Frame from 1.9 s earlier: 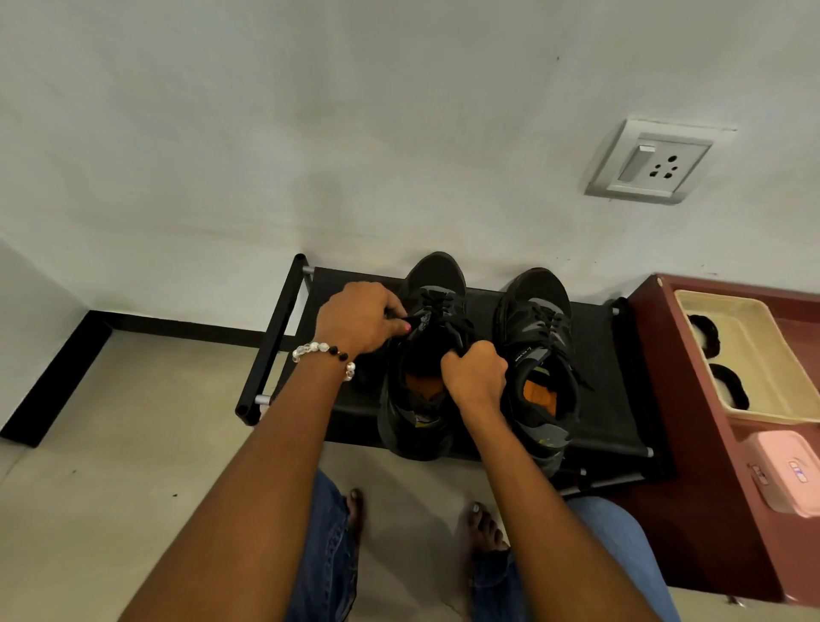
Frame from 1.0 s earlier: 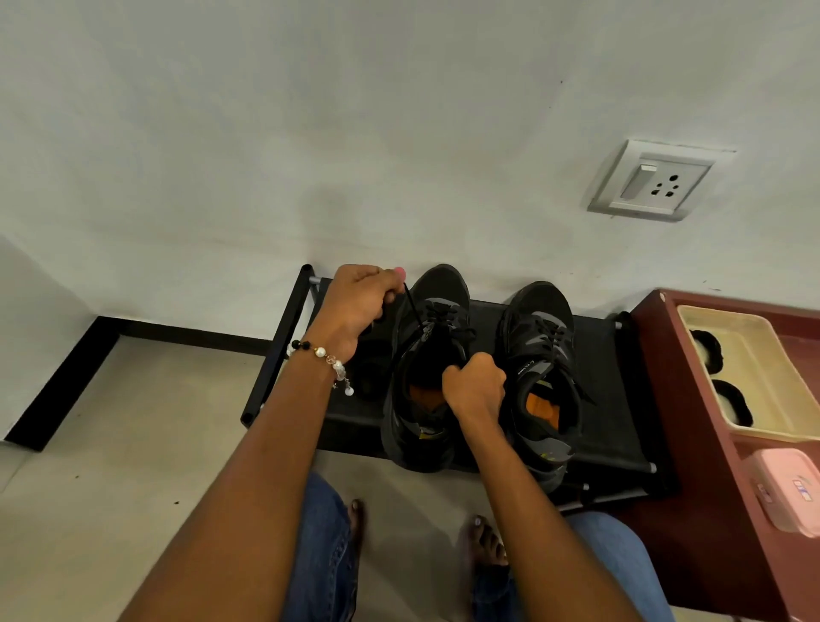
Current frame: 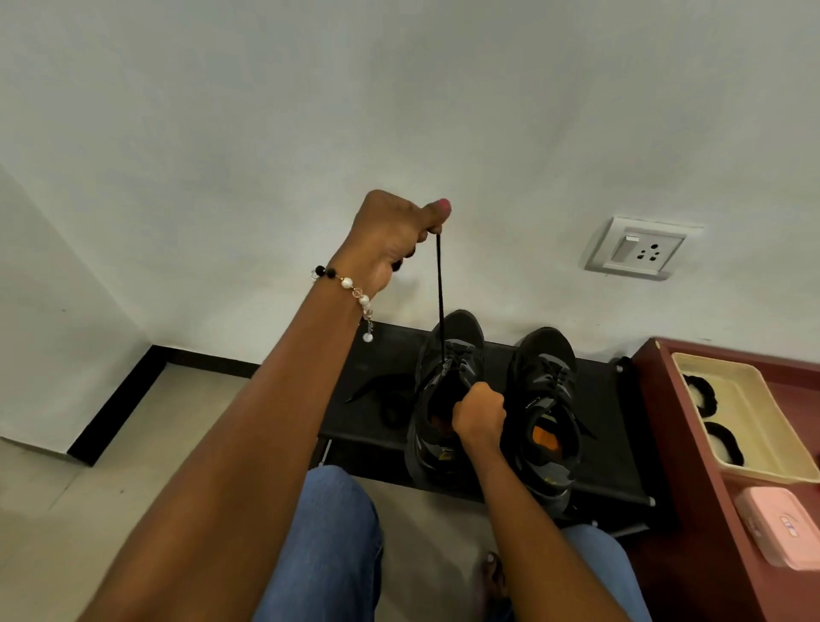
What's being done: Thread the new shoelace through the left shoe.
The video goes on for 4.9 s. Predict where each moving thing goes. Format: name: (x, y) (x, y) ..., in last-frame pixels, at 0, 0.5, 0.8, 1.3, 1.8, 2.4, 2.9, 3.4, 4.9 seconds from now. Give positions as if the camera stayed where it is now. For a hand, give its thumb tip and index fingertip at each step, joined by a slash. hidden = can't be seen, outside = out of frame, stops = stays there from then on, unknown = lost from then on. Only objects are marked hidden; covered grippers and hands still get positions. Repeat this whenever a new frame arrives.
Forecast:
black shoelace: (441, 295) (427, 335) (450, 369) (456, 374) (446, 362) (414, 292) (446, 288) (476, 294) (414, 296)
left hand: (446, 197)/(437, 230) (423, 293)/(418, 297) (448, 391)/(440, 374) (448, 378)/(445, 369) (443, 337)/(441, 337) (451, 142)/(462, 112) (463, 163)/(494, 169) (460, 281)/(454, 286) (427, 186)/(424, 240)
right hand: (468, 402)/(472, 402) (475, 401)/(480, 392) (470, 393)/(478, 382) (467, 380)/(470, 379) (465, 388)/(471, 380) (462, 404)/(476, 410) (446, 379)/(466, 353) (465, 281)/(451, 289) (458, 412)/(499, 386)

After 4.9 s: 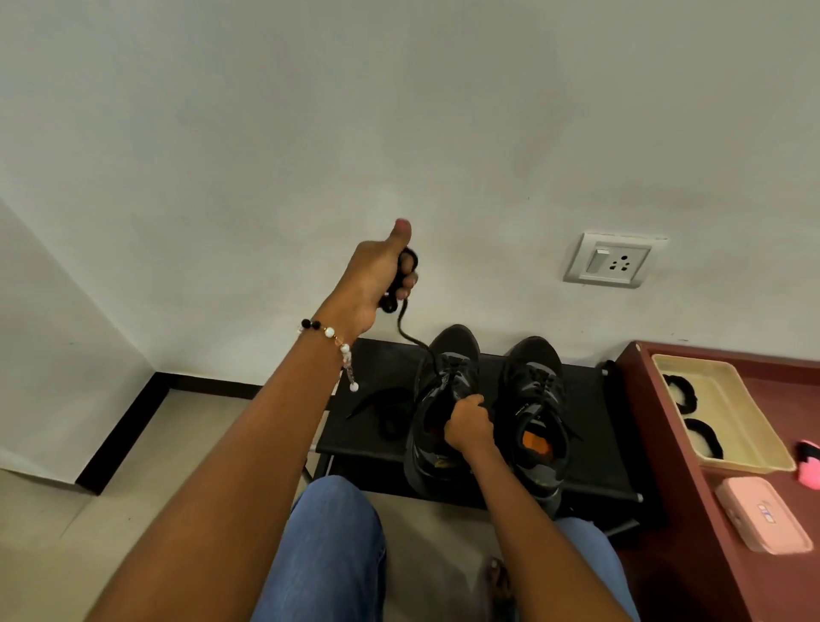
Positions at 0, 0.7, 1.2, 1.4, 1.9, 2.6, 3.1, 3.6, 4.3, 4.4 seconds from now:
black shoelace: (401, 318) (437, 384) (444, 379) (445, 377) (432, 339) (465, 351) (451, 348) (460, 367) (462, 382) (462, 383)
left hand: (408, 219)/(407, 268) (403, 370)/(381, 384) (435, 373)/(436, 374) (431, 370)/(424, 381) (424, 307)/(439, 304) (417, 337)/(416, 333) (410, 328)/(410, 336) (462, 360)/(470, 347) (453, 378)/(447, 385) (451, 380)/(446, 387)
right hand: (451, 423)/(489, 396) (450, 410)/(469, 405) (455, 408)/(471, 398) (455, 407)/(472, 399) (435, 359)/(441, 345) (487, 336)/(474, 352) (485, 352)/(474, 358) (467, 354)/(469, 357) (465, 401)/(468, 398) (466, 399)/(468, 398)

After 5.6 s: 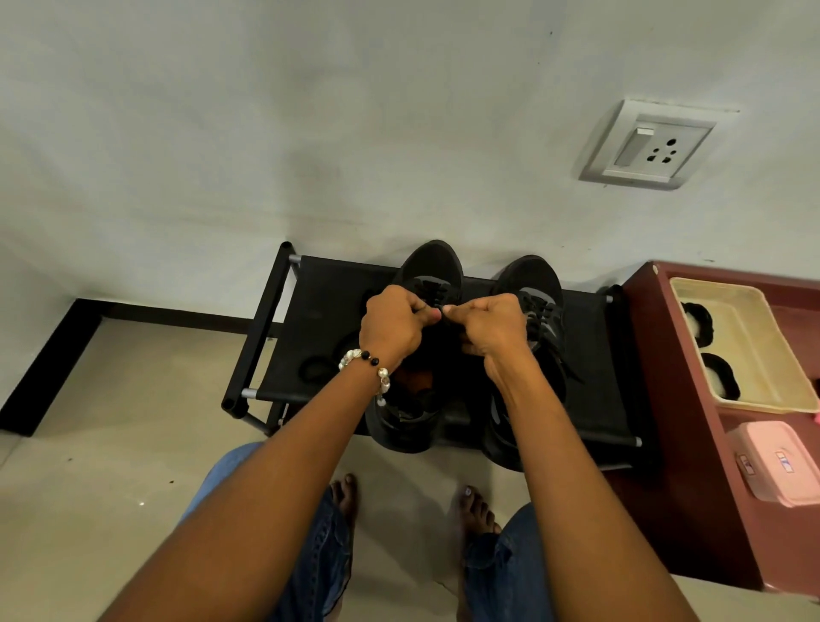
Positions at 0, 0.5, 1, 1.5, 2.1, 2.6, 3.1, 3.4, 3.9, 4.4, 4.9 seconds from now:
black shoelace: (439, 315) (472, 307) (472, 291) (443, 312) (454, 303) (462, 309) (450, 301) (424, 311) (415, 318) stops
left hand: (438, 309)/(435, 316) (439, 336)/(411, 294) (439, 336)/(402, 286) (438, 337)/(397, 293) (439, 339)/(405, 305) (431, 334)/(403, 303) (426, 336)/(410, 319) (421, 330)/(413, 315) (406, 316)/(405, 311) stops
right hand: (441, 307)/(445, 320) (586, 244)/(573, 245) (514, 264)/(498, 271) (451, 313)/(451, 317) (470, 300)/(485, 273) (490, 305)/(483, 313) (490, 286)/(480, 264) (434, 296)/(433, 311) (424, 315)/(424, 318) (421, 315)/(417, 317) (423, 316)/(425, 318)

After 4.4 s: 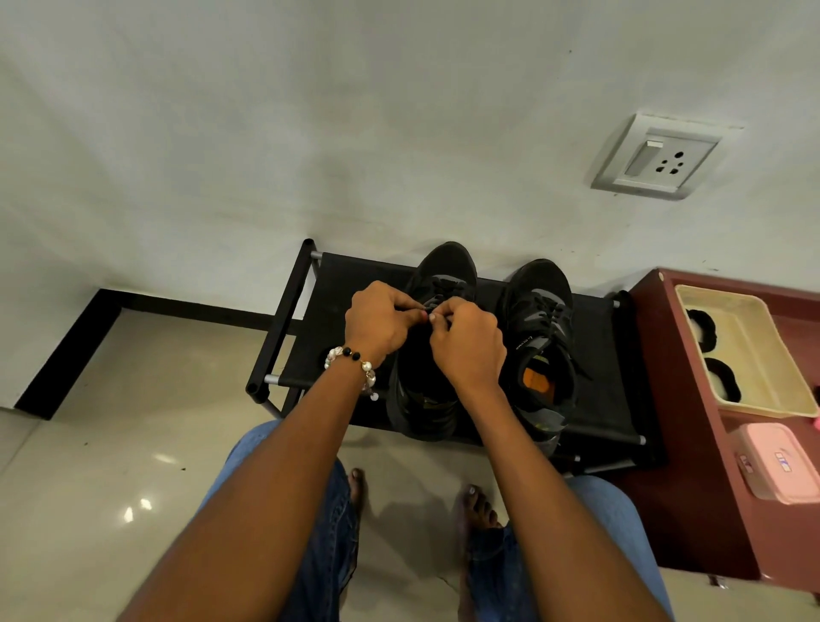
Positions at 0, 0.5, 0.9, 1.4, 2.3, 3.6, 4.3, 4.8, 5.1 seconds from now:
right hand: (439, 309)/(435, 311) (442, 310)/(442, 312) (441, 311)/(438, 312) (434, 312)/(435, 312) (436, 316)/(448, 295) (431, 315)/(438, 296) (431, 317)/(436, 303) (432, 317)/(453, 292) (427, 313)/(456, 300)

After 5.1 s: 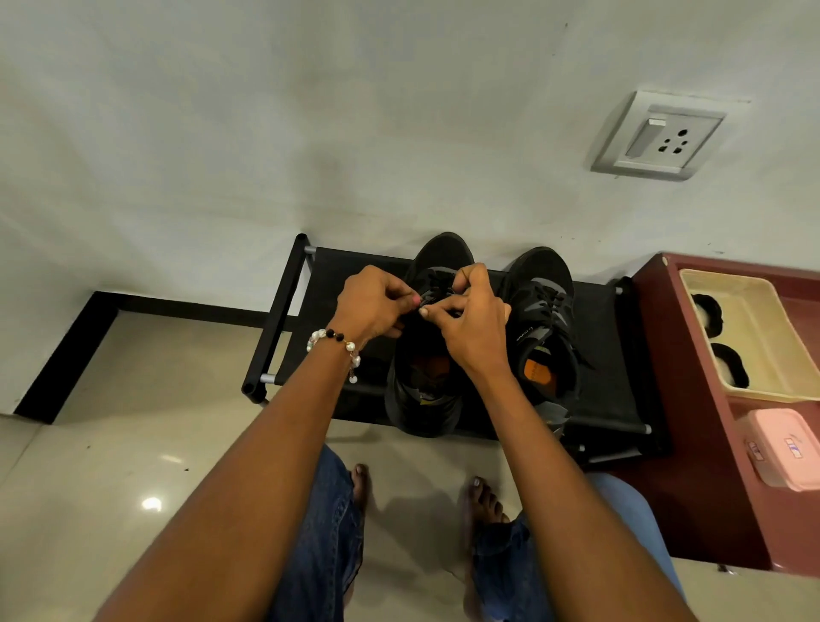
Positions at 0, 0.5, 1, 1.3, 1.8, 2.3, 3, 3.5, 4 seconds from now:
left hand: (416, 299)/(419, 298) (416, 297)/(417, 304) (428, 324)/(420, 301) (430, 317)/(422, 300) (423, 311)/(423, 301) (424, 314)/(423, 303) (421, 309)/(421, 298) (422, 314)/(419, 304) (414, 296)/(422, 299)
right hand: (424, 307)/(454, 292) (426, 313)/(436, 293) (442, 315)/(443, 308) (461, 300)/(463, 309) (437, 312)/(438, 318) (434, 311)/(435, 318) (432, 306)/(433, 307) (429, 316)/(435, 311) (427, 321)/(437, 312)

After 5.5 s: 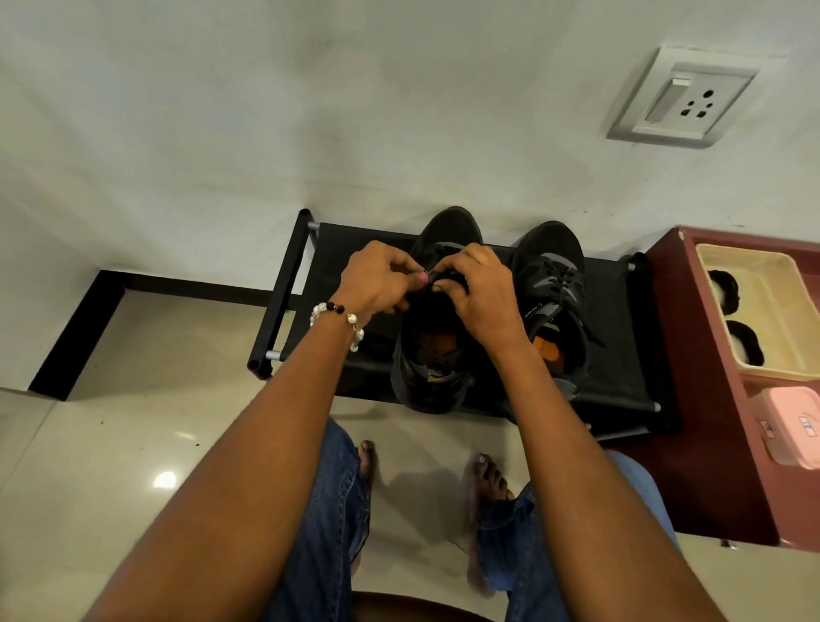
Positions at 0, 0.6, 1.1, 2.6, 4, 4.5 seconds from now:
black shoelace: (432, 274) (428, 276) (432, 275) (430, 278) (426, 254) (426, 227)
left hand: (425, 276)/(427, 275) (416, 281)/(423, 286) (424, 276)/(425, 275) (423, 279)/(422, 287) (455, 138)/(462, 153) (396, 154)/(417, 183)
right hand: (438, 287)/(440, 274) (446, 289)/(441, 276) (447, 288)/(440, 277) (442, 283)/(443, 272) (480, 304)/(479, 319) (465, 312)/(468, 319)

